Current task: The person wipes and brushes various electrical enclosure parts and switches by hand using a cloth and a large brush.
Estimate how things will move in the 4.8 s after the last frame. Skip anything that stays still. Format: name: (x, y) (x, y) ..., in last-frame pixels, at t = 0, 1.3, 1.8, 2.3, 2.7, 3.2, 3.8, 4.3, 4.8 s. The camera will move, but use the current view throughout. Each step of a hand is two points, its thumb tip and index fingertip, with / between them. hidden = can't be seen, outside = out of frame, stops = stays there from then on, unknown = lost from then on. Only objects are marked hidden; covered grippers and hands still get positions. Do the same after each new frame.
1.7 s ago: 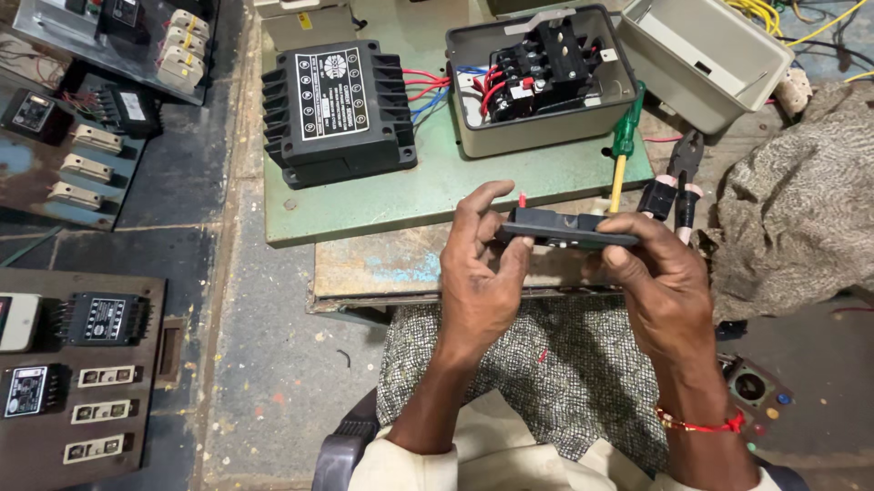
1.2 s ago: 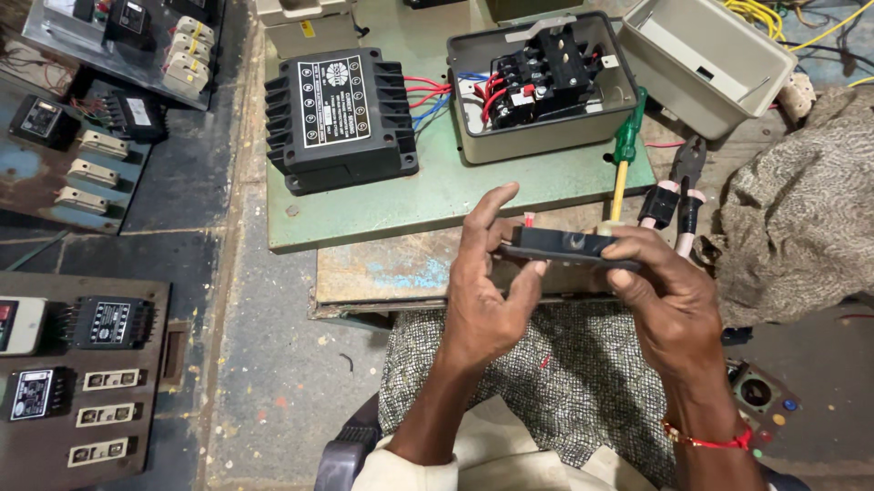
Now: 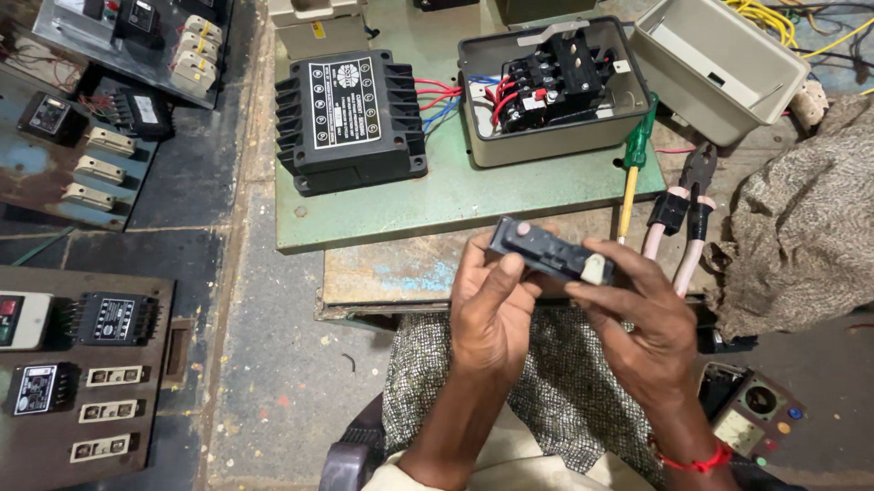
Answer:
black push-button switch block: (549, 254) (521, 259) (512, 260) (520, 246) (554, 253) (599, 229) (706, 224) (851, 177) (785, 133)
large paintbrush: (808, 104) (808, 104) (808, 104) (808, 104) (808, 104) (808, 104) (808, 104) (853, 53) outside
grey-brown cloth rag: (806, 221) (806, 221) (806, 221) (806, 221) (806, 221) (806, 221) (806, 221) (806, 221) outside
left hand: (514, 260)/(511, 232) (507, 252)/(495, 234) (488, 251)/(478, 226) (522, 256)/(511, 215) (542, 227)/(538, 202) (570, 181)/(590, 179) (718, 173)/(723, 177) (852, 219)/(845, 96) (799, 152)/(772, 129)
right hand: (581, 299)/(573, 287) (533, 316)/(529, 299) (533, 317)/(562, 297) (533, 272)/(546, 242) (764, 230)/(761, 214) (841, 149)/(846, 133) outside (843, 82)/outside outside

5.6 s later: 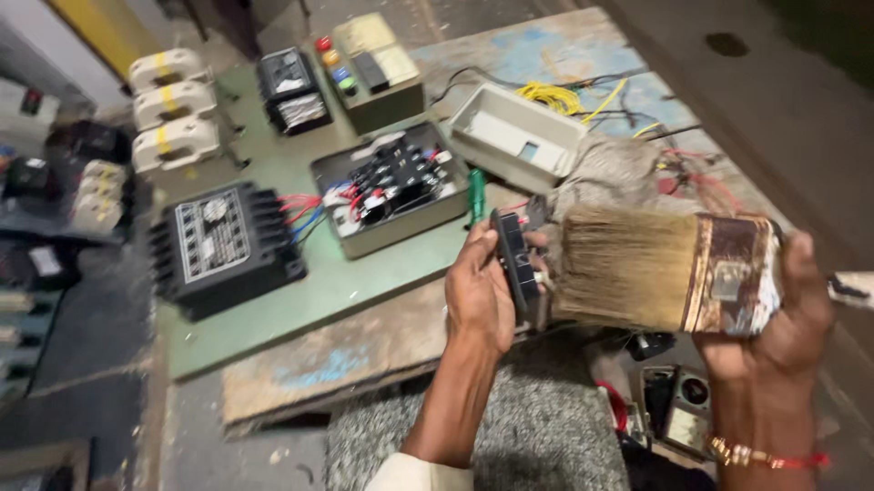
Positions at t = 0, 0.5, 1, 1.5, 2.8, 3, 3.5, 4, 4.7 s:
black push-button switch block: (519, 266) (375, 346) (294, 408) (236, 455) outside (199, 480) (196, 484) (212, 489) outside
large paintbrush: (710, 273) (568, 341) (480, 413) (414, 448) (321, 488) outside outside (345, 428) outside
left hand: (488, 236)/(514, 217) (342, 317)/(370, 302) (240, 376)/(289, 366) (171, 443)/(235, 403) (174, 456)/(211, 440) (146, 465)/(195, 438) (157, 465)/(193, 444) (161, 456)/(201, 420) (169, 473)/(193, 422)
right hand: (811, 255)/(763, 243) (543, 347)/(540, 303) (455, 394)/(462, 358) (388, 461)/(393, 386) outside/(285, 459) outside/(308, 459) outside/(282, 464) (345, 457)/(336, 418) outside/(221, 488)

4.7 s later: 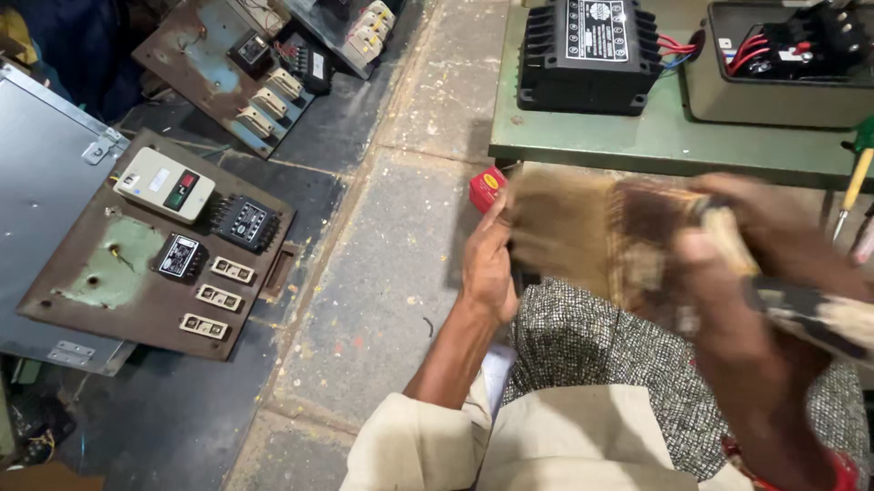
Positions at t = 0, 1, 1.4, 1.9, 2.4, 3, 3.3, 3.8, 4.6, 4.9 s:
black push-button switch block: (516, 273) (487, 225) (477, 208) (478, 230) (537, 226) (516, 235) (503, 241) (497, 248) (474, 226) (477, 218)
large paintbrush: (662, 252) (633, 253) (612, 320) (637, 295) (735, 234) (644, 283) (722, 228) (686, 197) (646, 267) (648, 286)
left hand: (501, 208)/(521, 185) (482, 203)/(500, 188) (453, 205)/(507, 212) (441, 193)/(482, 194) (557, 251)/(551, 203) (525, 257)/(522, 213) (490, 239)/(523, 208) (479, 236)/(501, 222) (443, 218)/(460, 209) (450, 214)/(460, 209)
right hand: (689, 234)/(703, 188) (635, 243)/(646, 192) (615, 369)/(618, 307) (634, 320)/(644, 271) (813, 217)/(806, 167) (676, 240)/(673, 207) (781, 212)/(773, 166) (718, 172)/(700, 141) (668, 258)/(680, 224) (675, 276)/(680, 244)

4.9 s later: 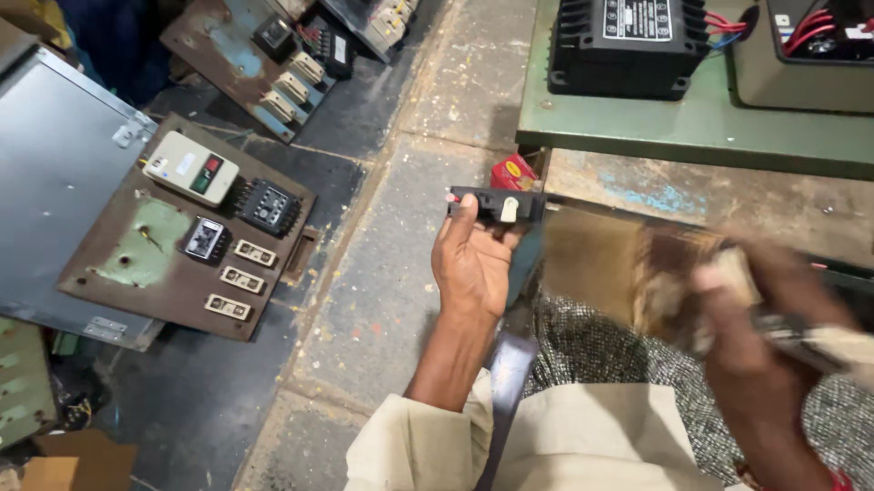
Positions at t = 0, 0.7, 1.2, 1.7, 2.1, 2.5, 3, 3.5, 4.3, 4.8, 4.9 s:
black push-button switch block: (496, 206) (492, 209) (508, 232) (494, 201) (494, 218) (495, 235) (482, 238) (594, 222) outside outside outside
large paintbrush: (683, 284) (657, 293) (711, 221) (647, 240) (639, 243) (694, 243) (633, 251) outside outside outside outside
left hand: (468, 202)/(478, 197) (473, 203)/(476, 192) (486, 208)/(513, 191) (491, 205)/(496, 190) (459, 201)/(486, 181) (452, 192)/(493, 204) (465, 214)/(500, 204) (562, 167)/(618, 197) outside outside outside
right hand: (715, 274)/(722, 239) (696, 258)/(681, 233) (736, 205)/(751, 166) (662, 233)/(668, 191) (644, 236)/(647, 194) (725, 218)/(732, 177) (663, 220)/(662, 183) outside outside outside outside

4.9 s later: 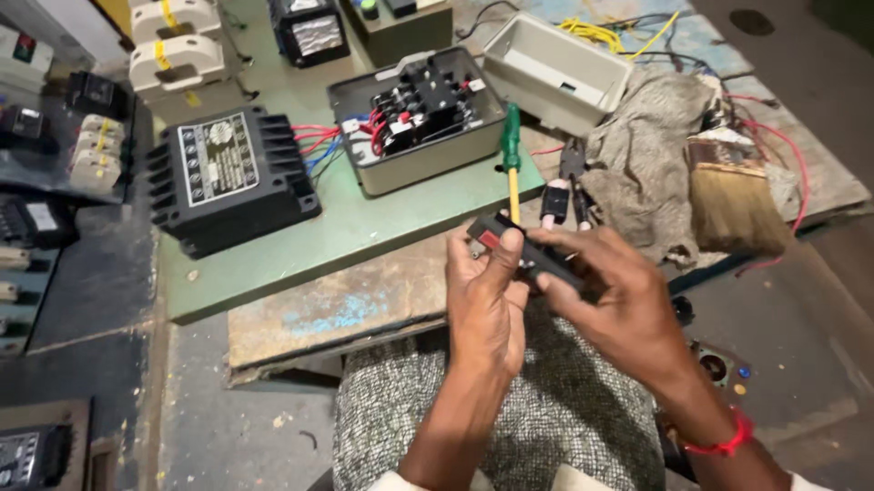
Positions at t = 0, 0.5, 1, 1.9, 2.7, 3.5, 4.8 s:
black push-button switch block: (530, 258) (507, 275) (508, 285) (437, 251) (386, 284) (380, 288) (365, 303)
beige enclosure cover: (556, 74) (556, 74) (556, 74) (548, 56) (535, 39) (490, 204) (532, 253)
left hand: (510, 237)/(491, 220) (476, 271)/(459, 259) (481, 279)/(462, 284) (400, 261)/(392, 261) (359, 261)/(348, 267) (359, 292)/(329, 274) (501, 293)/(473, 253)
right hand: (542, 289)/(539, 238) (539, 284)/(535, 251) (540, 291)/(533, 254) (546, 104)/(562, 91) (622, 43)/(580, 42) (570, 208)/(528, 188) (697, 157)/(761, 149)

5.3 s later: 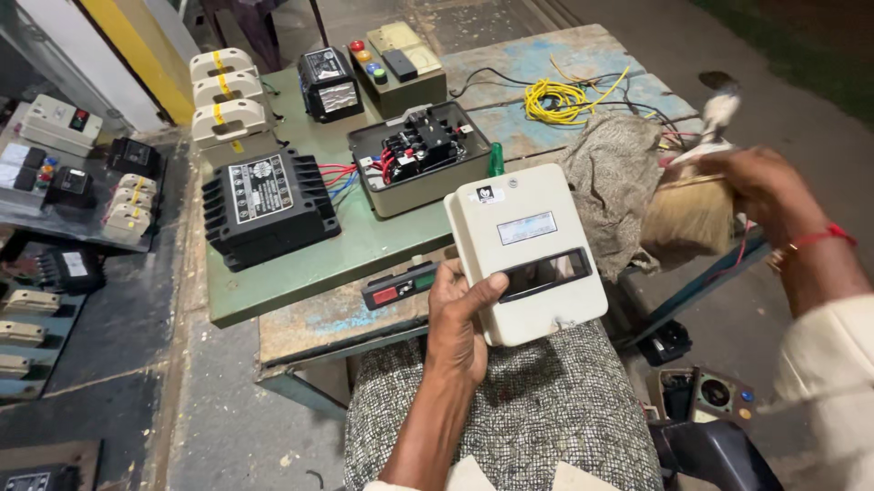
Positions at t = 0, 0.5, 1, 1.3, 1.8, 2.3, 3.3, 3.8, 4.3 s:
large paintbrush: (696, 177) (645, 222) (572, 208) (656, 217) (567, 296) (595, 266) (568, 317) (615, 284) (635, 270)
beige enclosure cover: (527, 255) (469, 247) (430, 253) (410, 242) (384, 235) (390, 248) (413, 244) (422, 264) (433, 268)
left hand: (507, 280)/(478, 255) (451, 269)/(443, 267) (400, 276)/(400, 272) (399, 266)/(381, 261) (369, 265)/(351, 261) (367, 270)/(356, 265) (390, 275)/(379, 268) (397, 291)/(384, 276) (413, 302)/(394, 287)
right hand: (703, 156)/(703, 162) (640, 245)/(674, 181) (552, 231)/(569, 193) (620, 253)/(649, 214) (557, 293)/(572, 255) (558, 304)/(548, 283) (541, 324)/(559, 291) (582, 303)/(595, 278) (586, 282)/(615, 251)

